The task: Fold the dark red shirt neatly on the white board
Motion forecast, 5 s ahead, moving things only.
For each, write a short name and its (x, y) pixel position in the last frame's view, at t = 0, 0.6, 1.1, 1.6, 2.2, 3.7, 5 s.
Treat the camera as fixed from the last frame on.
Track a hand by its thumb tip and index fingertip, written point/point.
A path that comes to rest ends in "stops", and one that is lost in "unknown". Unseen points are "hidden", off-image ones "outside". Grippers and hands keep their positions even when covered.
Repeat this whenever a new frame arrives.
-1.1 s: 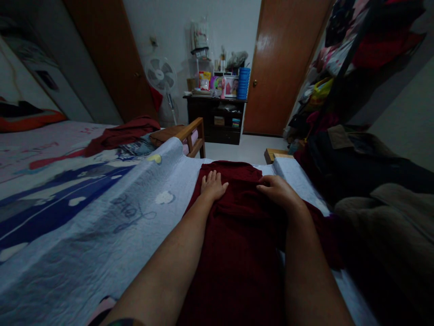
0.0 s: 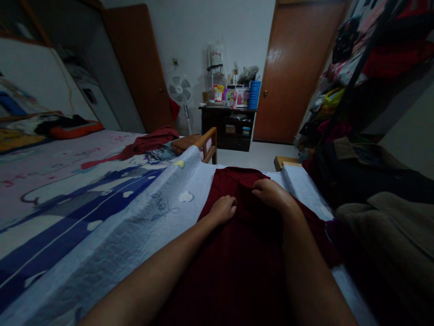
dark red shirt: (239, 228) (237, 248) (240, 256) (239, 271) (236, 283) (235, 270) (236, 267)
left hand: (235, 208)/(237, 209) (237, 208)/(233, 201) (238, 224)/(231, 201) (240, 238)/(229, 216) (227, 311)/(227, 271) (182, 311)/(190, 267) outside/(195, 280)
right hand: (255, 192)/(254, 195) (243, 226)/(235, 221) (281, 234)/(289, 223) (279, 254)/(279, 254) (240, 307)/(234, 304) (258, 231)/(253, 226) (260, 220)/(254, 217)

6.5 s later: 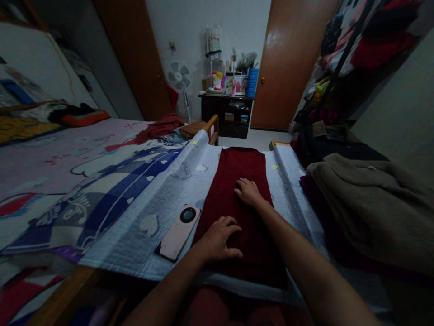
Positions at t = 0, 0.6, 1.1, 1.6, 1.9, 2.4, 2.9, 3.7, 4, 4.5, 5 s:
dark red shirt: (241, 206) (240, 207) (240, 209) (240, 209) (241, 207) (242, 203) (240, 201) (233, 196) stops
left hand: (241, 260)/(244, 232) (243, 248)/(247, 238) (236, 233)/(233, 214) (237, 239)/(233, 215) (237, 240)/(233, 214) (234, 216)/(232, 210) (237, 197)/(233, 186) (234, 172)/(233, 168) (236, 167)/(233, 163) (236, 163)/(232, 158) (237, 162)/(232, 156)
right hand: (235, 189)/(236, 182) (236, 194)/(235, 188) (235, 200)/(235, 190) (226, 196)/(227, 185) (228, 189)/(230, 179) (231, 183)/(231, 177) (235, 180)/(236, 173) stops

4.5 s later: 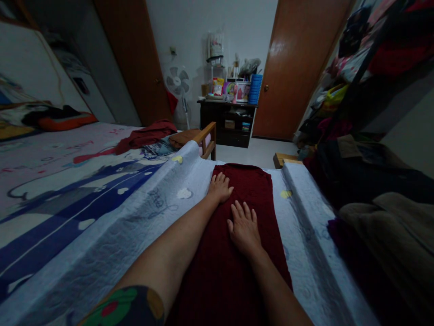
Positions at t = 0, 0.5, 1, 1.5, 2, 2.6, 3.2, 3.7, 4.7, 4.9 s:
left hand: (233, 187)/(229, 179) (234, 186)/(229, 175) (233, 182)/(229, 174) (230, 182)/(229, 173) (230, 183)/(231, 182) (234, 185)/(231, 179) (238, 196)/(232, 179) (237, 191)/(231, 178) (233, 193)/(228, 183) (234, 190)/(229, 179)

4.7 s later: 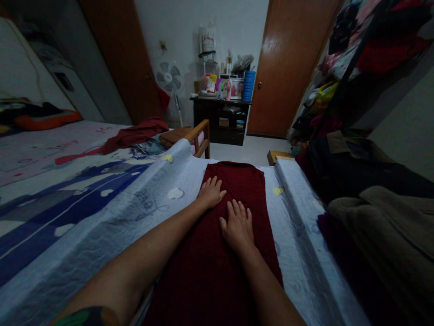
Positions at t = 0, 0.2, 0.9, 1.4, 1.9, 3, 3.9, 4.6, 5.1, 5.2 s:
dark red shirt: (222, 235) (222, 235) (222, 235) (222, 236) (223, 237) (225, 242) (228, 264) (230, 267) (228, 269) (228, 280)
left hand: (225, 192)/(221, 181) (227, 188)/(221, 177) (227, 183)/(223, 173) (226, 181)/(219, 171) (224, 180)/(224, 171) (227, 207)/(224, 194) (226, 262)/(219, 231) (226, 261)/(219, 231) (225, 264)/(219, 234) (222, 278)/(223, 246)
right hand: (222, 218)/(228, 203) (222, 218)/(228, 202) (222, 217)/(228, 202) (222, 218)/(228, 202) (222, 218)/(228, 202) (226, 221)/(243, 204) (225, 236)/(231, 216) (233, 270)/(234, 245) outside/(238, 289) outside/(231, 316)

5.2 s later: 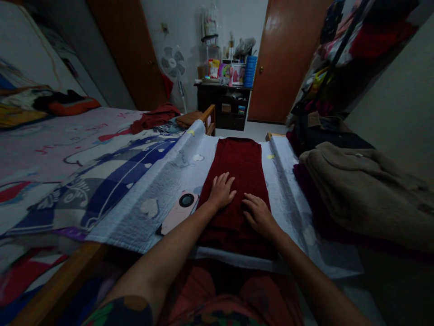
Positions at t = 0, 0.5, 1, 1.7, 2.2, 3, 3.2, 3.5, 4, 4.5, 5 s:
left hand: (235, 191)/(234, 178) (237, 224)/(239, 206) (238, 226)/(240, 205) (228, 213)/(226, 193) (227, 221)/(231, 213) (229, 252)/(237, 226) (224, 252)/(237, 222) (223, 243)/(238, 226) (225, 236)/(231, 232) (225, 234)/(230, 226) (237, 192)/(245, 188)
right hand: (246, 212)/(240, 202) (245, 226)/(238, 214) (250, 237)/(245, 219) (241, 238)/(235, 220) (238, 246)/(238, 218) (242, 239)/(236, 221) (242, 234)/(236, 219) (242, 235)/(235, 223) (235, 247)/(233, 220) (238, 229)/(230, 222) (245, 224)/(235, 220)

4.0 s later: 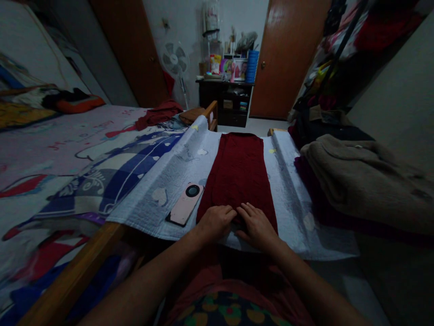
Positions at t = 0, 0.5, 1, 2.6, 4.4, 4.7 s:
dark red shirt: (238, 179) (239, 174) (241, 174) (241, 155) stops
left hand: (230, 222)/(235, 219) (230, 220)/(235, 213) (240, 183)/(248, 179) (221, 137)/(232, 143) (229, 137)/(229, 136) (228, 136)/(225, 131)
right hand: (239, 232)/(236, 209) (241, 216)/(234, 210) (248, 211)/(238, 208) (247, 140)/(244, 138) (261, 135)/(264, 132) (262, 136)/(267, 132)

